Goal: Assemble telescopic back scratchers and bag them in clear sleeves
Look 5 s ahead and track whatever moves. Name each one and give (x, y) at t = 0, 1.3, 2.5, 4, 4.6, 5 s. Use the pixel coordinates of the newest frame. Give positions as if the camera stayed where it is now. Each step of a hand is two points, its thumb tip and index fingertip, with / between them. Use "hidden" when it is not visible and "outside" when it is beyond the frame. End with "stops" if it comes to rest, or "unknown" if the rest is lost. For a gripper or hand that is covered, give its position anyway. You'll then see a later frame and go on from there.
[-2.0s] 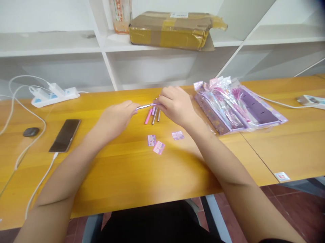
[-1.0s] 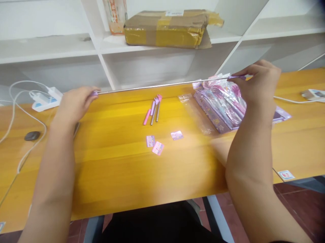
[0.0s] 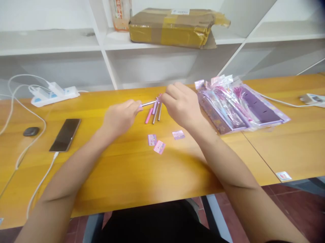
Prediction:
purple telescopic back scratcher: (149, 103) (153, 76) (154, 94) (147, 103) (167, 76) (165, 75)
left hand: (139, 107)/(137, 110) (84, 81)/(82, 83) (127, 102)/(129, 102) (133, 106)/(133, 107) (82, 83)/(81, 84) (78, 82)/(78, 79)
right hand: (164, 93)/(166, 102) (220, 73)/(220, 75) (182, 84)/(182, 88) (167, 96)/(166, 102) (249, 65)/(249, 65) (245, 68)/(247, 65)

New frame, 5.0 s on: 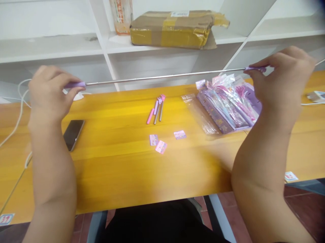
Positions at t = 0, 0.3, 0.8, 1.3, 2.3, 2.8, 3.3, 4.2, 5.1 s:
purple telescopic back scratcher: (165, 76) (165, 79) (151, 111) (152, 109) (145, 101) (151, 109) (155, 105) (151, 108) (151, 111)
clear plastic sleeve: (200, 115) (200, 115) hidden hidden hidden (168, 94) (153, 79) (87, 86) (95, 82)
left hand: (82, 84)/(82, 82) (86, 86)/(87, 85) (145, 115)/(144, 117) (142, 114)/(141, 114) (137, 111)/(139, 109) (154, 118)/(154, 122) (163, 126)/(157, 129) (121, 86)/(129, 91) (130, 93)/(138, 96)
right hand: (246, 67)/(248, 64) (241, 75)/(243, 68) (164, 100)/(163, 107) (163, 104)/(165, 104) unknown

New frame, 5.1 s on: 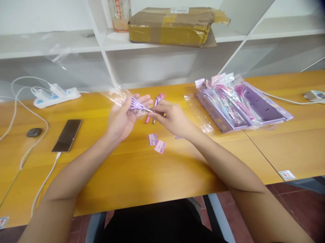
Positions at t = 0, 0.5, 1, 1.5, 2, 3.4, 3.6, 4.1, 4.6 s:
purple telescopic back scratcher: (150, 111) (136, 102) (126, 102) (135, 122) (133, 129) (141, 167) (142, 187) (142, 189) (144, 191)
clear plastic sleeve: (91, 80) (73, 78) (108, 96) (132, 119) (131, 125) (142, 164) (143, 187) (142, 189) (144, 191)
pink label card: (160, 146) (160, 146) (160, 146) hidden hidden (159, 150) (159, 147) (162, 133) (151, 141)
left hand: (128, 92)/(136, 95) (114, 83)/(123, 85) (127, 93)/(134, 97) (152, 134)/(153, 139) (146, 143)/(146, 143) (143, 143)/(142, 138) (148, 148)/(147, 152) (144, 142)/(142, 152) (149, 148)/(152, 144)
right hand: (149, 114)/(150, 120) (157, 115)/(162, 122) (146, 116)/(146, 117) (144, 150)/(154, 139) (147, 159)/(145, 157) (155, 148)/(158, 146) (157, 150)/(156, 135) (160, 136)/(169, 136) (153, 143)/(151, 140)

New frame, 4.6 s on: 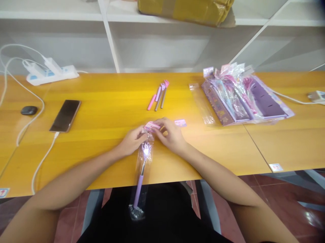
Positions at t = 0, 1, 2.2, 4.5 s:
left hand: (149, 133)/(152, 130) (150, 136)/(152, 130) (151, 140)/(153, 127) (141, 121)/(142, 126)
right hand: (154, 128)/(152, 125) (156, 129)/(149, 127) (161, 126)/(152, 124) (238, 84)/(235, 90)

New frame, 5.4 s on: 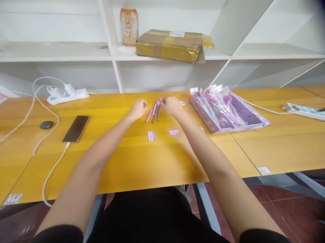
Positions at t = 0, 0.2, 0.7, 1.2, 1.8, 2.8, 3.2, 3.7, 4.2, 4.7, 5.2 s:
metal shaft with purple claw: (155, 112) (155, 112) (158, 112) (161, 117) (166, 127) (159, 130) (158, 133) (157, 138) (155, 142) (154, 143) (148, 135)
purple handle grip: (154, 109) (155, 108) (155, 107) (149, 102) (139, 137) (138, 140) (142, 144) (145, 147) (144, 149) (145, 150) (136, 139)
left hand: (146, 106)/(147, 105) (153, 107)/(151, 108) (157, 110)/(153, 113) (149, 104)/(148, 113) (137, 140)/(140, 138) (136, 142)/(140, 141) (140, 146)/(145, 145) (143, 149)/(147, 150) (144, 151)/(147, 151) (144, 151)/(147, 152) (136, 141)/(138, 139)
right hand: (162, 101)/(163, 104) (155, 105)/(157, 107) (157, 105)/(159, 107) unknown

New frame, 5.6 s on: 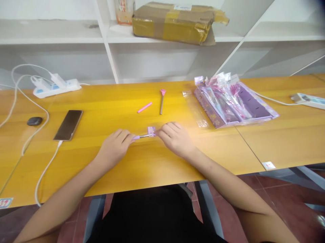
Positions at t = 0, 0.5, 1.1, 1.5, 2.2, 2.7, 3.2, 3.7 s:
metal shaft with purple claw: (149, 135) (160, 131) (164, 139) (165, 142) (153, 155) (153, 157) (153, 157) (153, 145)
purple handle grip: (135, 138) (96, 138) (98, 146) (107, 149) (142, 157) (141, 158) (141, 158) (75, 152)
left hand: (135, 140)/(134, 138) (98, 141)/(96, 139) (94, 150)/(98, 144) (102, 153)/(109, 148) (141, 160)/(142, 159) (142, 161)/(142, 160) (143, 160)/(141, 160) (80, 154)/(83, 152)
right hand: (158, 133)/(158, 135) (218, 125)/(217, 129) (222, 132)/(221, 133) (216, 135)/(213, 134) (162, 154)/(159, 155) (161, 156)/(159, 158) (161, 154)/(161, 157) (217, 138)/(217, 142)

